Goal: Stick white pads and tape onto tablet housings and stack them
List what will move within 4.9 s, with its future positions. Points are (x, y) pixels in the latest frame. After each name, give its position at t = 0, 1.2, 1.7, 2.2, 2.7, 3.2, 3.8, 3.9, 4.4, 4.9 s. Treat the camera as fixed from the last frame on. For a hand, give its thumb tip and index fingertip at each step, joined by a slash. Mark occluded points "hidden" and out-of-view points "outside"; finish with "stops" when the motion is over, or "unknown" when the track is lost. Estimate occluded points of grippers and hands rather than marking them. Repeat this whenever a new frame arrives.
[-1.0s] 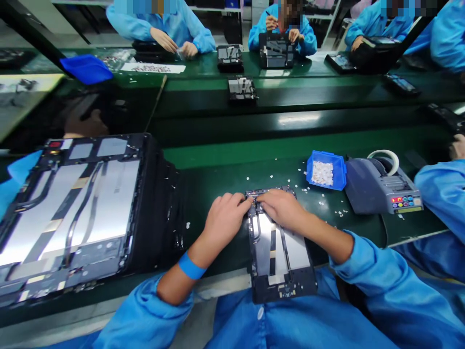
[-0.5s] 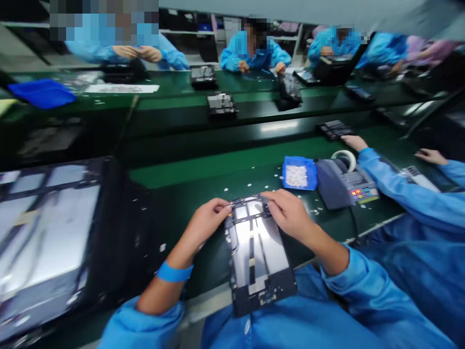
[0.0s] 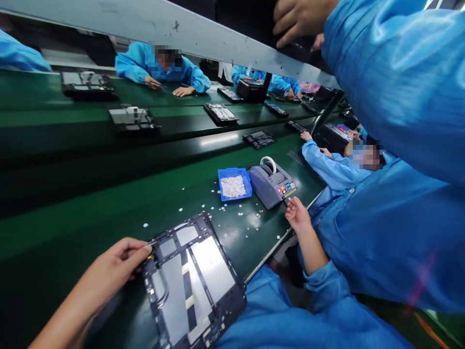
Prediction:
black tablet housing with silver plate: (193, 286) (201, 293) (201, 293) (201, 293) (201, 293) (201, 293) (201, 293) (201, 293) (181, 303) hidden
left hand: (159, 246)/(153, 250) (143, 265)/(149, 268) outside (121, 275)/(120, 282) (150, 250)/(155, 256) (151, 252)/(151, 250) (154, 257)/(147, 244) (153, 258)/(145, 244) (114, 334)/(102, 299) unknown
right hand: (291, 195)/(290, 201) (171, 246)/(159, 248) (175, 247)/(158, 248) (176, 246)/(163, 248) (175, 246)/(163, 249) (176, 247)/(164, 250) (177, 242)/(158, 247) (179, 239)/(161, 242) (204, 282)/(188, 251) (199, 264)/(185, 259)

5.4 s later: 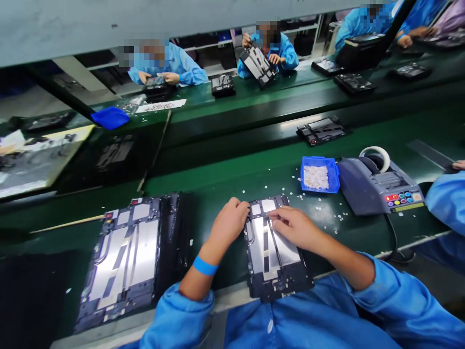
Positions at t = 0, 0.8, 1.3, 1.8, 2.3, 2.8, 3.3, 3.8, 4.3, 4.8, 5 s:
left hand: (248, 210)/(252, 210) (243, 210)/(246, 210) (246, 211)/(248, 211) (245, 217)/(249, 216) (245, 213)/(241, 213) (247, 215)/(245, 215) (246, 214)/(244, 216) (247, 214)/(246, 215) (248, 216)/(248, 216) (247, 215)/(246, 216) (236, 214)/(239, 214)
right hand: (273, 222)/(265, 217) (250, 208)/(245, 208) (251, 211)/(250, 212) (252, 212)/(247, 212) (313, 180)/(312, 180) (252, 213)/(251, 217) (265, 206)/(264, 210) (254, 214)/(251, 217) (256, 214)/(254, 218) (311, 181)/(312, 187) (278, 197)/(277, 202)

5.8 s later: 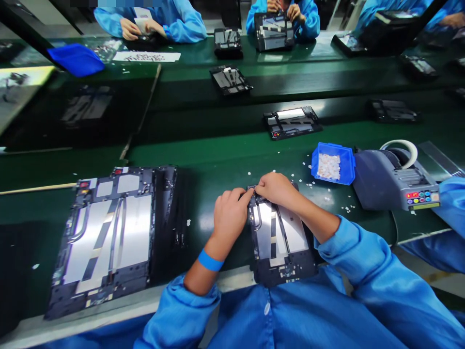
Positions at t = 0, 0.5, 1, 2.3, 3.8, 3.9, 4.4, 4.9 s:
left hand: (247, 200)/(253, 190) (239, 192)/(248, 184) (259, 191)/(254, 189) (246, 197)/(246, 200) (257, 194)/(258, 198) stops
right hand: (259, 187)/(260, 193) (262, 200)/(252, 195) (305, 203)/(301, 191) (278, 197)/(269, 194) (271, 199)/(262, 195) stops

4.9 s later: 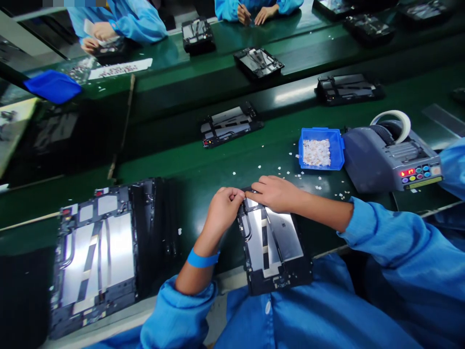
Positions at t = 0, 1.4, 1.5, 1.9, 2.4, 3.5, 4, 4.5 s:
left hand: (241, 193)/(243, 200) (240, 195)/(243, 201) (241, 195)/(243, 201) (239, 195)/(243, 199) (241, 194)/(243, 200) (240, 196)/(240, 191) (241, 196)/(242, 195) (239, 199)/(242, 204)

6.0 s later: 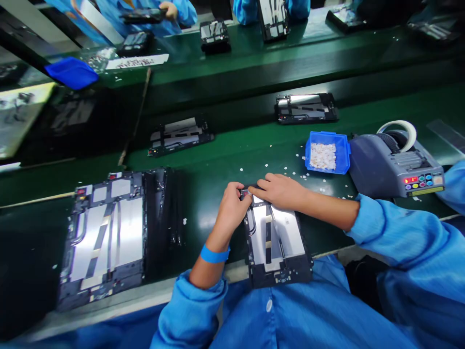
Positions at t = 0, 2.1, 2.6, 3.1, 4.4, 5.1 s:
black tablet housing with silver plate: (182, 136) hidden hidden (247, 116) (278, 240) (282, 244)
black tablet housing with silver plate: (305, 108) (305, 108) (275, 119) (248, 129) hidden hidden
left hand: (247, 195)/(244, 187) (202, 221)/(210, 210) unknown

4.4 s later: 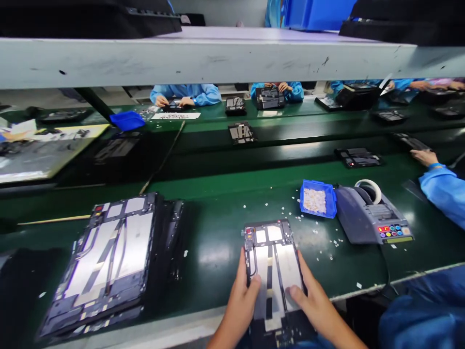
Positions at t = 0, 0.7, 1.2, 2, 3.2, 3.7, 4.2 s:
left hand: (257, 271)/(245, 247) (248, 234)/(253, 236) (251, 240)/(254, 236) (252, 240)/(253, 242) (248, 240)/(248, 242) (240, 238)/(245, 235) (244, 242)/(252, 234)
right hand: (290, 284)/(295, 250) (280, 238)/(272, 226) (257, 236)/(253, 237) (276, 227)/(276, 234) (321, 202)/(320, 206) (258, 227)/(260, 235) (258, 229)/(262, 237)

